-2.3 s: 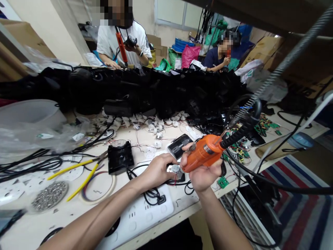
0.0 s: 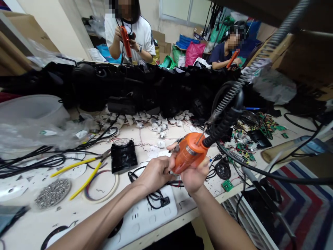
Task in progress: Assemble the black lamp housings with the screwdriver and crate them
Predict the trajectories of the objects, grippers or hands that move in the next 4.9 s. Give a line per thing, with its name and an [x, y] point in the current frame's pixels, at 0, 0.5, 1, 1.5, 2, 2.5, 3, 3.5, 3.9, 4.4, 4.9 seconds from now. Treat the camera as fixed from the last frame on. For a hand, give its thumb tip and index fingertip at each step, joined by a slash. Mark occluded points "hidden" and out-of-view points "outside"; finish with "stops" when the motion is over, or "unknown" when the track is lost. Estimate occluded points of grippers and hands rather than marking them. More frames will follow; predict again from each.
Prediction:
orange electric screwdriver: [188, 153] [181, 149] [184, 151] [234, 167] [228, 160] [209, 154] [203, 150] [198, 151] [216, 162] [214, 164] [222, 164]
round LED and motor module: hidden hidden hidden [175, 172] [179, 174] [180, 173] [180, 173] [179, 174] [180, 172] [181, 170] [168, 167]
left hand: [172, 176]/[170, 175] [171, 176]/[170, 175] [172, 176]/[171, 176] [176, 178]/[177, 183] [175, 176]/[183, 165] [179, 175]/[181, 172] [178, 175]/[180, 173] [179, 174]/[178, 174] [178, 175]/[180, 174] [177, 172]/[179, 172] [164, 178]/[164, 161]
right hand: [207, 158]/[169, 161] [198, 151]/[164, 157] [209, 153]/[167, 156] [274, 176]/[192, 158] [261, 168]/[202, 152] [232, 156]/[191, 151] [228, 149]/[188, 156] [220, 149]/[182, 159] [239, 163]/[195, 160] [239, 171]/[197, 163] [246, 170]/[197, 153]

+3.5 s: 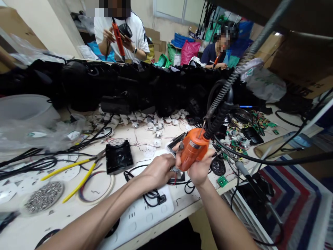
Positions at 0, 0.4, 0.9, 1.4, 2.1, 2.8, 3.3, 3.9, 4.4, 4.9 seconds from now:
orange electric screwdriver: [193, 149] [209, 158] [207, 160] [215, 160] [207, 159] [204, 157] [212, 143] [209, 141] [220, 146] [232, 158]
round LED and motor module: [175, 172] [177, 169] [176, 167] [163, 165] [159, 168] [166, 161] [160, 156] [177, 172] stops
left hand: [175, 172]/[174, 172] [174, 173]/[176, 172] [174, 170]/[175, 170] [160, 176]/[160, 159] [153, 176]/[158, 162] [172, 170]/[163, 156] [161, 165]/[162, 148] [180, 180]/[182, 165] [178, 183]/[178, 168] [176, 181]/[180, 162]
right hand: [212, 146]/[177, 157] [230, 158]/[189, 157] [230, 166]/[191, 160] [237, 164]/[192, 151] [231, 163]/[185, 150] [224, 163]/[189, 150] [228, 147]/[199, 144] [227, 142]/[201, 137] [244, 150]/[209, 139] [225, 163]/[215, 147]

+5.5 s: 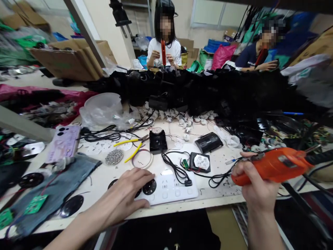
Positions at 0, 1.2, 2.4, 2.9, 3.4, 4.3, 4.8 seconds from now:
orange electric screwdriver: [271, 167] [261, 146] [268, 150] [308, 179] [330, 202] [307, 163] [268, 143]
black perforated disc: [149, 187] [149, 184] [150, 179] hidden hidden [188, 146] [203, 160]
left hand: [150, 199]/[156, 178] [151, 190]/[157, 178] [153, 190]/[160, 178] [171, 158]/[167, 144] [200, 163]/[189, 150] [196, 153]/[189, 140] [203, 169]/[209, 158]
right hand: [246, 161]/[246, 154] [241, 138]/[245, 138] [248, 138]/[252, 138] [276, 163]/[266, 152] [282, 186]/[267, 165] [310, 173]/[261, 137] [313, 151]/[239, 126]

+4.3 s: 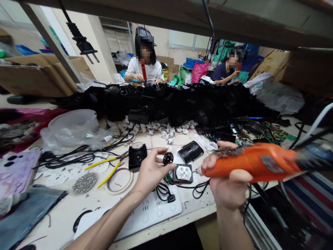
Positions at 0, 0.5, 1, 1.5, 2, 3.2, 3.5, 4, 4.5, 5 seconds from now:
orange electric screwdriver: hidden hidden [178, 128] [173, 132] [165, 134] [204, 137] [195, 141] stops
round LED and motor module: [184, 173] [184, 173] [184, 173] [184, 173] [184, 173] [183, 172] [184, 173] [184, 173] [185, 168] [190, 167]
black perforated disc: [168, 159] [185, 171] [184, 172] [184, 173] [184, 172] [184, 171] [185, 172] [185, 171] [187, 165] [193, 161]
black lamp housing shell: [137, 157] [137, 157] [137, 157] [137, 157] [137, 157] [137, 157] [138, 158] [139, 158] [124, 165] [139, 175]
left hand: [176, 165]/[170, 153] [185, 180]/[190, 168] [186, 180]/[189, 171] [184, 180]/[190, 170] [186, 185]/[184, 174] [185, 184]/[186, 162] [141, 156]/[138, 151] [137, 157]/[134, 151] [123, 159]/[131, 154] [130, 165]/[141, 159]
right hand: [247, 174]/[220, 145] [249, 154]/[204, 137] [249, 157]/[197, 141] [240, 152]/[194, 143] [224, 153]/[187, 147] [233, 143]/[207, 137] [217, 159]/[218, 156] [189, 182]/[186, 181] [192, 176]/[188, 175] [196, 170]/[199, 168]

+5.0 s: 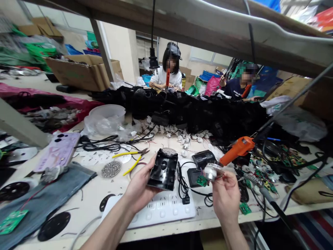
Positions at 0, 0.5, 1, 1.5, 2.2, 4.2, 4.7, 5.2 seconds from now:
round LED and motor module: [211, 172] [165, 171] [162, 177] [161, 179] [162, 180] [169, 188] [168, 185] [154, 179]
black lamp housing shell: [163, 170] [154, 183] [154, 190] [155, 190] [157, 190] hidden hidden [153, 184]
black power cord with plug: [183, 187] [179, 192] [181, 196] [180, 196] hidden hidden hidden [180, 186]
left hand: [157, 160]/[163, 157] [152, 166]/[159, 160] [151, 168]/[162, 172] [152, 168]/[164, 174] [155, 169]/[165, 174] unknown
right hand: [216, 176]/[218, 175] [173, 168]/[176, 171] [170, 174]/[173, 175] [170, 176]/[171, 178] [172, 178]/[172, 182] [178, 182]/[172, 181] [179, 180]/[172, 181] [187, 169]/[180, 166]

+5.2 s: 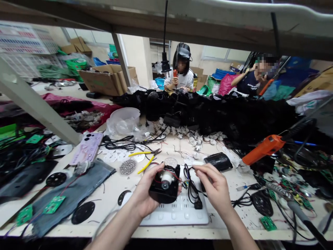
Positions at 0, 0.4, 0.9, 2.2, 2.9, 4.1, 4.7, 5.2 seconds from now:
round LED and motor module: [166, 180] [163, 178] [162, 178] [148, 164] [153, 166] [155, 164] stops
black lamp housing shell: [165, 185] [160, 183] [162, 174] [149, 162] [154, 164] [153, 164] [158, 164] [157, 166]
black power cord with plug: [192, 189] [189, 180] [179, 168] [184, 186] [180, 188] [176, 195] [173, 188] [170, 186]
left hand: [166, 164]/[174, 172] [164, 167]/[166, 169] [166, 164]/[162, 159] [155, 174]/[140, 148] [163, 171]/[138, 146] [165, 169]/[135, 148] [162, 172]/[153, 149] [161, 173]/[150, 151]
right hand: [199, 172]/[192, 168] [185, 181]/[180, 176] [178, 185]/[172, 191] [181, 174]/[178, 174] [176, 172]/[169, 171] [171, 172]/[167, 174] [176, 180]/[169, 177] [171, 178]/[165, 179]

